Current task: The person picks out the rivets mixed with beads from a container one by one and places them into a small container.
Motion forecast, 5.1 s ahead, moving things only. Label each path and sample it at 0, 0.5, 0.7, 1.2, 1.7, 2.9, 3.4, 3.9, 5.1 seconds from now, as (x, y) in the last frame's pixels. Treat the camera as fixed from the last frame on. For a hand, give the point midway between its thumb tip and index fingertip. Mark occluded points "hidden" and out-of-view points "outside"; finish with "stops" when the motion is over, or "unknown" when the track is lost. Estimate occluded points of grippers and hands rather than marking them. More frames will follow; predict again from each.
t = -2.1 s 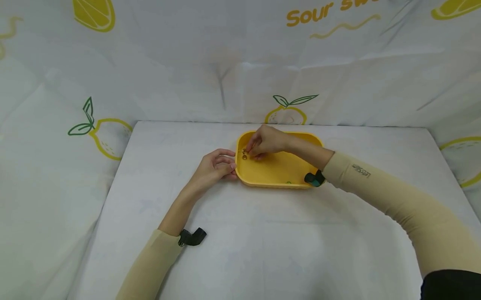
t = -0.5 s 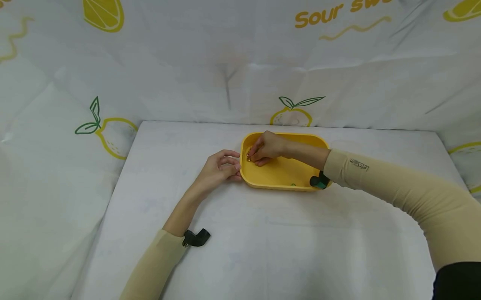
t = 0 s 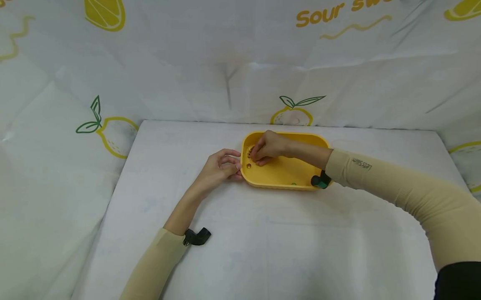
small metal rivet: hidden hidden (254, 155) (259, 147) (271, 144) (304, 139) (322, 138) (336, 140) (352, 149)
red bead: (249, 166) (250, 177) (253, 180) (262, 182) (271, 182) (280, 183) stops
right hand: (258, 158) (258, 154) (260, 153) (265, 145) (279, 142) (312, 138) (330, 136) (345, 140) (362, 149)

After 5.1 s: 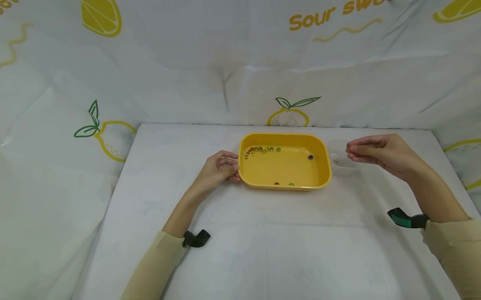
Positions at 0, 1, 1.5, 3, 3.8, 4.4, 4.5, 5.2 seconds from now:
right hand: (358, 149) (358, 152) (357, 153) (357, 153) (350, 149) (332, 143) (329, 143) (313, 136)

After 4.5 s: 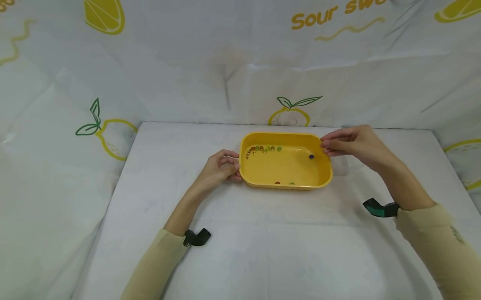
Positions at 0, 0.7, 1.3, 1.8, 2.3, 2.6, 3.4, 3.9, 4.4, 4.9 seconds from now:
right hand: (330, 142) (315, 135) (304, 135) (296, 136) (285, 138) (279, 139) (268, 143) (263, 146) (259, 153) (255, 158)

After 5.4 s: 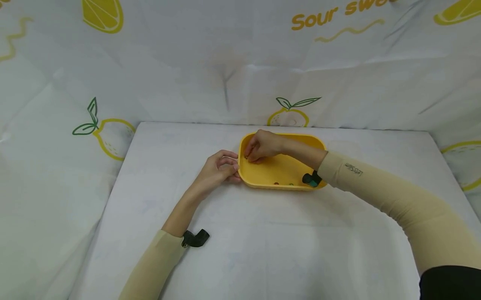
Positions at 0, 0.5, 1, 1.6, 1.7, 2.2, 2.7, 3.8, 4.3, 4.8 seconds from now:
small metal rivet: hidden hidden hidden hidden (248, 160) (249, 157) (252, 156) (270, 148) (286, 145) (310, 140)
right hand: (254, 159) (252, 162) (254, 163) (256, 162) (256, 162) (258, 157) (259, 155) (279, 148) (295, 145) (318, 141)

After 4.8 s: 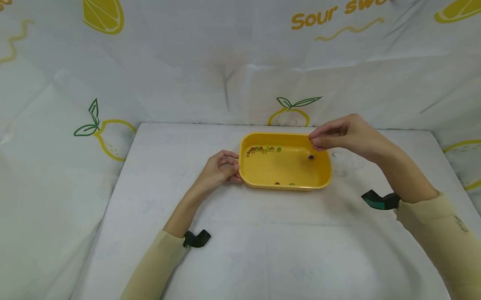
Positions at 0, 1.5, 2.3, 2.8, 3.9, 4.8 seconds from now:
small metal rivet: (310, 139) (352, 150) hidden hidden hidden hidden
right hand: (319, 141) (360, 149) unknown

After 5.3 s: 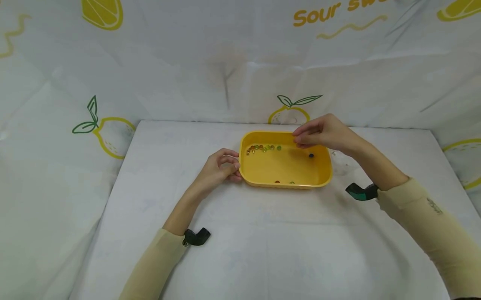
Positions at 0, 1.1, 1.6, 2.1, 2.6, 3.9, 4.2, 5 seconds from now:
right hand: (303, 138) (278, 144) (270, 148) (262, 153) (256, 155) stops

